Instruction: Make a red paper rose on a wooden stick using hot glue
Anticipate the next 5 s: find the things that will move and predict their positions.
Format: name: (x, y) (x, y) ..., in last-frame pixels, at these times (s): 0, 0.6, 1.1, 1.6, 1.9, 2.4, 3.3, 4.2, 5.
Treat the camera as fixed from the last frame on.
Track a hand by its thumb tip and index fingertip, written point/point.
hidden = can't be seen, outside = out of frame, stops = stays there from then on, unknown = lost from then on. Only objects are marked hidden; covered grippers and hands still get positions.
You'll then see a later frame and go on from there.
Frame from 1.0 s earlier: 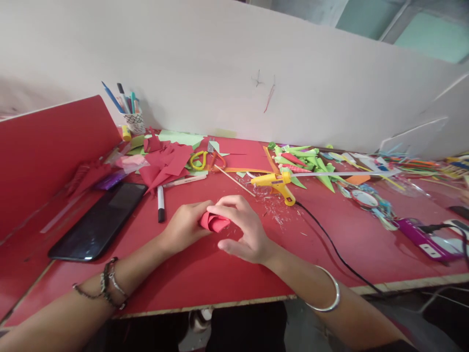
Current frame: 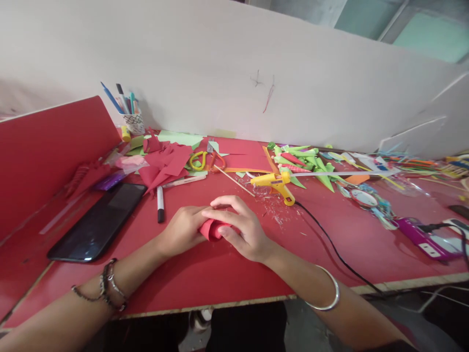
red paper rose: (212, 229) (204, 225) (201, 224) (216, 206) (222, 200) (228, 193) (229, 188) (230, 187) (216, 201)
left hand: (216, 226)/(218, 223) (220, 235)/(220, 215) (220, 229)/(216, 219) (223, 232)/(219, 237) (226, 230)/(222, 235) (223, 223)/(223, 225) (223, 222)/(220, 229) (215, 208)/(212, 222) (204, 199)/(201, 207)
right hand: (222, 233)/(205, 212) (209, 244)/(203, 202) (209, 239)/(208, 213) (215, 220)/(215, 209) (218, 214)/(218, 207) (218, 209)/(216, 205) (220, 209)/(213, 205) (221, 207)/(218, 215) (217, 220)/(233, 231)

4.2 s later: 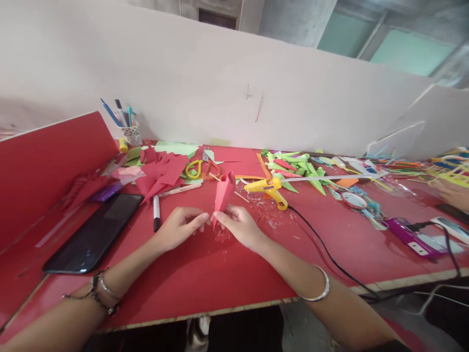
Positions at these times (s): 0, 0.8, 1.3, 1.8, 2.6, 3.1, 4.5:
red paper rose: (223, 195) (211, 208) (219, 228) stops
small plastic bag of light pink clay: (128, 174) (128, 174) hidden hidden (230, 216) (232, 250) (252, 268)
left hand: (209, 215)/(207, 229) (199, 207)/(197, 215) (143, 175)/(142, 175) unknown
right hand: (214, 214)/(212, 222) (212, 227)/(228, 237) (212, 225)/(231, 235) (213, 221)/(230, 234) (225, 207)/(226, 224) (225, 216)/(231, 231) (232, 213)/(243, 228)

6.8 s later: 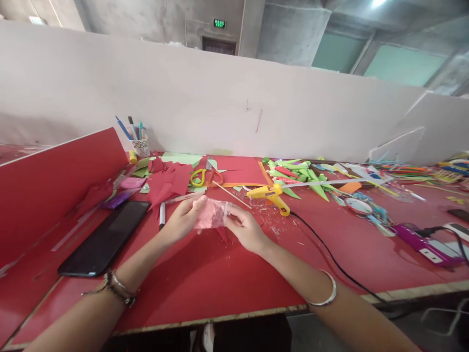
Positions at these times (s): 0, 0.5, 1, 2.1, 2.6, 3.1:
small plastic bag of light pink clay: (211, 214) (214, 218) (215, 224) (208, 226) (190, 203) hidden
left hand: (208, 199)/(207, 217) (211, 206)/(206, 223) (212, 208)/(207, 226) (208, 206)/(209, 222) (174, 187)/(181, 196) unknown
right hand: (222, 218)/(213, 207) (221, 222)/(214, 215) (218, 225)/(210, 218) (218, 237)/(217, 239) (230, 208)/(231, 211) (223, 215)/(212, 213)

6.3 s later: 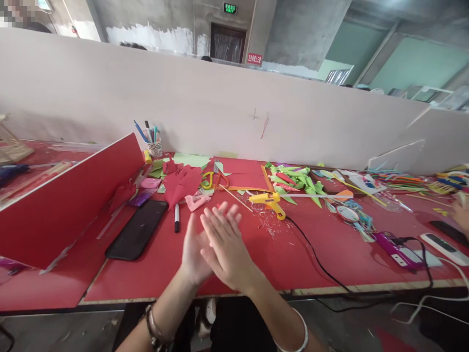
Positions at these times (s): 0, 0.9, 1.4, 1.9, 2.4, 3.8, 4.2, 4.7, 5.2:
small pale pink clay ball: hidden (242, 214) (242, 202) (231, 205) stops
left hand: (200, 213)/(225, 203) (227, 216)/(215, 197) (226, 216)/(221, 193) (223, 218)/(221, 192) (223, 220)/(221, 194) (223, 216)/(226, 209) (223, 216)/(226, 209) (226, 222)/(224, 209) (221, 220)/(221, 209)
right hand: (201, 252)/(198, 217) (239, 218)/(236, 209) (242, 205)/(237, 198) (231, 210)/(230, 201) (227, 212)/(223, 205) (232, 206)/(229, 200) (231, 207)/(225, 203) (231, 210)/(227, 202) (231, 209)/(229, 198)

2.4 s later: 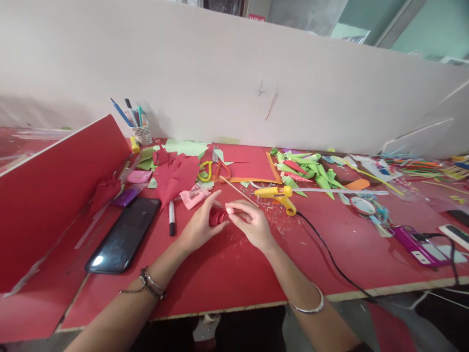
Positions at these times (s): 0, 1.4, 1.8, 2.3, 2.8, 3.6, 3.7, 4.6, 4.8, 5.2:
left hand: (225, 221)/(222, 192) (226, 219)/(228, 208) (226, 219)/(228, 209) (229, 224)/(226, 208) (222, 221)/(222, 208) (220, 221)/(221, 208) (220, 220)/(221, 207) (223, 220)/(218, 205) (225, 224)/(221, 209) (227, 229)/(222, 220)
right hand: (231, 215)/(226, 207) (237, 207)/(232, 199) (236, 208)/(228, 202) (235, 213)/(231, 203) (235, 212)/(232, 198) (232, 214)/(226, 210) (233, 215)/(229, 203) (235, 209)/(232, 200) (235, 211)/(230, 204) (233, 215)/(228, 208)

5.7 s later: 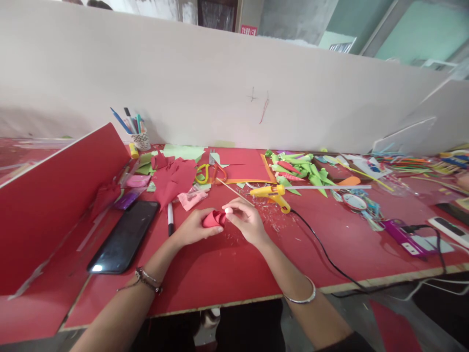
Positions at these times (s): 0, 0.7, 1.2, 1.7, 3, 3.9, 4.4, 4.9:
red paper rose: (214, 219) (218, 211) (219, 216) (218, 214) (221, 213) (228, 206) (225, 206) (215, 209)
small pale pink clay ball: (228, 210) (229, 200) (233, 207) (231, 202) (230, 196) (237, 187) (228, 187) (209, 193)
left hand: (223, 229)/(218, 224) (221, 220)/(222, 218) (220, 223)/(216, 230) (223, 225)/(224, 221) (227, 235)/(220, 239) (227, 232)/(223, 241) (226, 230)/(223, 242) (221, 220)/(220, 212)
right hand: (228, 213)/(224, 210) (231, 209)/(230, 197) (231, 211)/(226, 199) (230, 210)/(228, 194) (218, 224)/(215, 222) (219, 222)/(215, 221) (219, 223)/(217, 223) (215, 228)/(214, 230)

